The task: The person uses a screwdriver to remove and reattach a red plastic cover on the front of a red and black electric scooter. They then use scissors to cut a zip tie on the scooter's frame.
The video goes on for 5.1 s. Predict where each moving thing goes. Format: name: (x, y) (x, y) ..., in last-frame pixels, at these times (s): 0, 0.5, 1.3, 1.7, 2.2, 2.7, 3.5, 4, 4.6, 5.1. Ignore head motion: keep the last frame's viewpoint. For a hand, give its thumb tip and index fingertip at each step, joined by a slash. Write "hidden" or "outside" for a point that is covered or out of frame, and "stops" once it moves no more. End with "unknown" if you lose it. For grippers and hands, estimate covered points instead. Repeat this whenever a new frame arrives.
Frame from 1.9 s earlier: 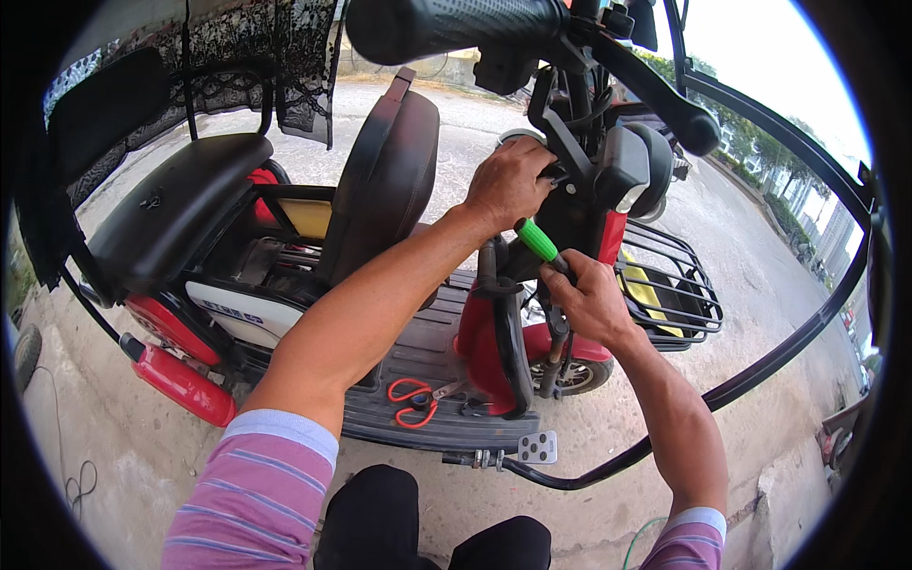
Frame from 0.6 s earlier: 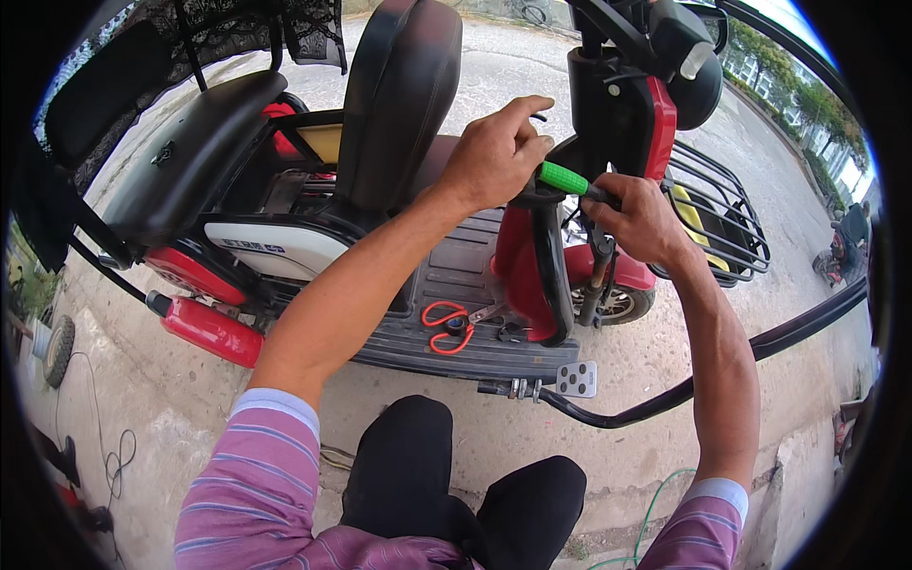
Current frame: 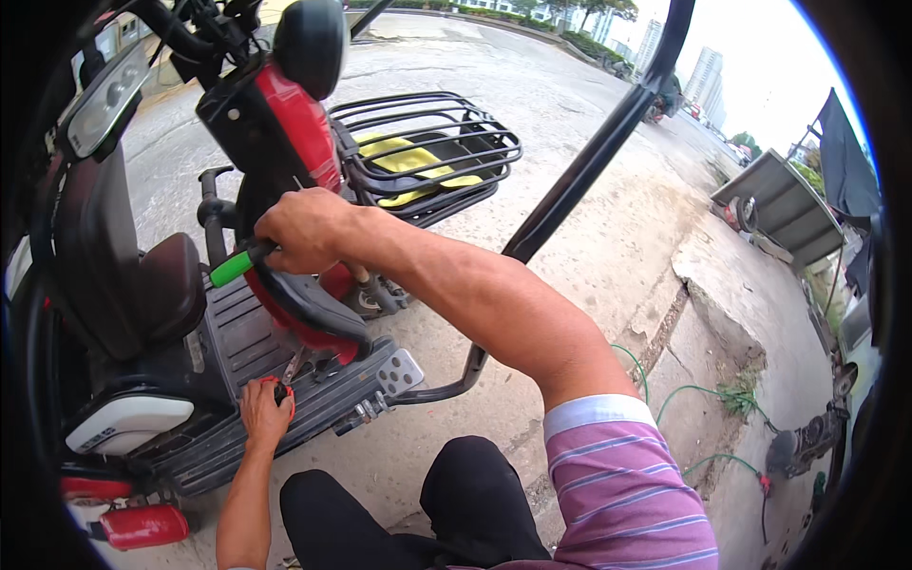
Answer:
green-handled screwdriver: (239, 264) (240, 265) (264, 256) (262, 278) (252, 261) (239, 247) (325, 51) (329, 44) stops
scooter key on a ring: (326, 368) (327, 359) (307, 368) (255, 320) (244, 296) (249, 275) (212, 173) (234, 137) (244, 128) (245, 126)
left hand: (292, 397)/(280, 381) (335, 375)/(329, 361) (323, 367)/(313, 362) (287, 314)/(277, 303) (251, 280)/(261, 264) (268, 268)/(271, 254) (234, 177)/(242, 196) (253, 140)/(254, 164) (260, 124)/(249, 151) (262, 127)/(243, 144)
right hand: (287, 257)/(290, 245) (289, 258)/(290, 250) (293, 258)/(297, 243) (282, 290)/(296, 274) (278, 269)/(284, 259) (271, 254)/(279, 237) (308, 90)/(324, 109) (315, 83)/(327, 104) stops

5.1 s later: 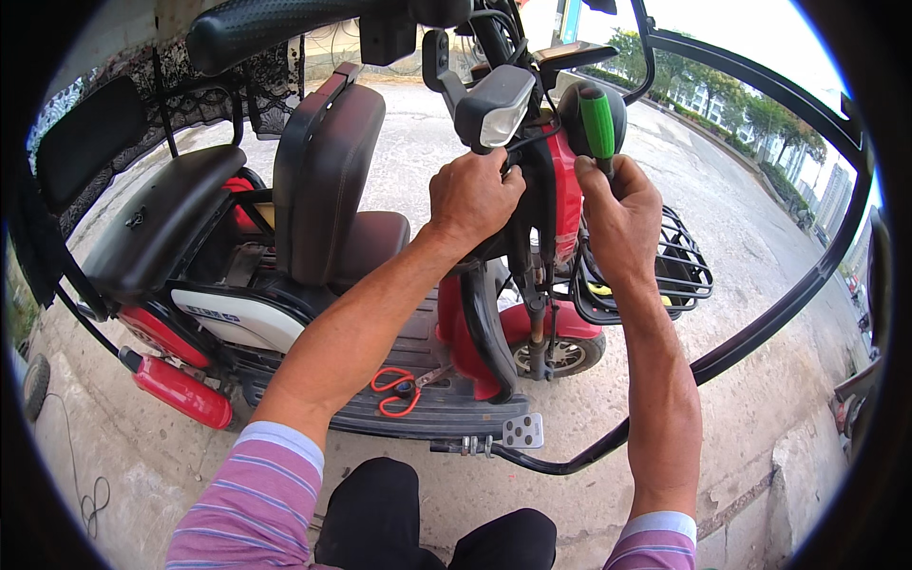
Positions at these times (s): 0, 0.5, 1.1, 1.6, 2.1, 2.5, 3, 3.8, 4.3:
green-handled screwdriver: (598, 131) (602, 131) (596, 139) (583, 169) (466, 390) (456, 421) (457, 441) (505, 460) (481, 438)
orange-handled scissors: (405, 388) (405, 388) (422, 383) (396, 376) (402, 415) (433, 441) (438, 455) (469, 467) (457, 448)
yellow-handled pliers: hidden (316, 518) hidden hidden hidden hidden hidden (298, 522) (280, 456)
left hand: (515, 171)/(493, 177) (483, 247)/(470, 222) (426, 398)/(417, 372) (398, 385)/(393, 375) (394, 399)/(402, 398) (431, 416)/(429, 412) (450, 424)/(448, 416) (307, 527)/(305, 510) (297, 458)/(286, 435)
right hand: (581, 163)/(583, 186) (583, 159)/(584, 182) (574, 169)/(575, 172) (566, 196)/(569, 209) (459, 405)/(458, 407) (458, 424)/(437, 415) (473, 442)/(453, 428) (524, 448)/(490, 433) (482, 437)/(460, 428)

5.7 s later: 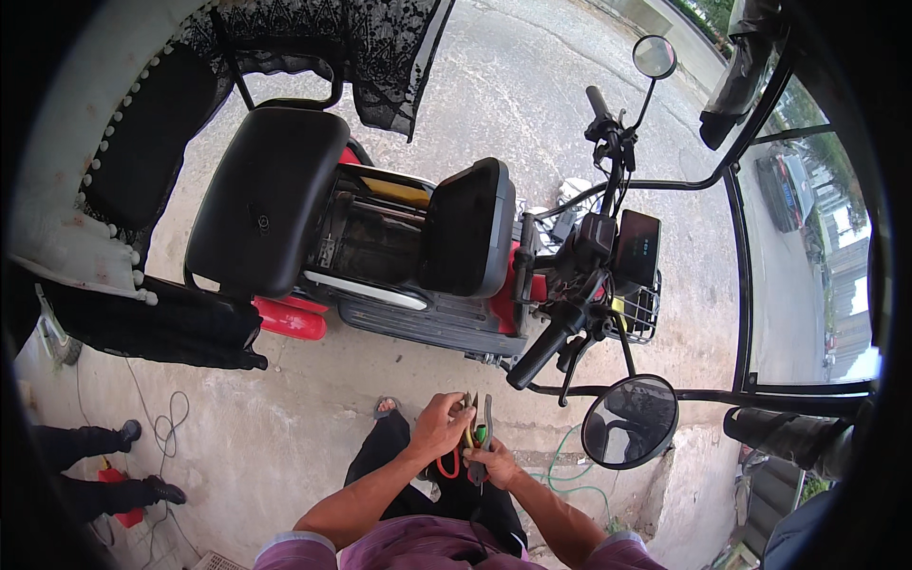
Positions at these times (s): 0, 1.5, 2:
green-handled screwdriver: (482, 439) (572, 489) hidden
orange-handled scissors: (456, 453) (552, 495) hidden
yellow-handled pliers: (469, 425) (565, 475) hidden
left hand: (470, 409)/(461, 397) (566, 299)/(560, 291) (417, 381)/(406, 382)
right hand: (467, 453)/(466, 446) (554, 498)/(554, 495) (555, 480)/(553, 479)

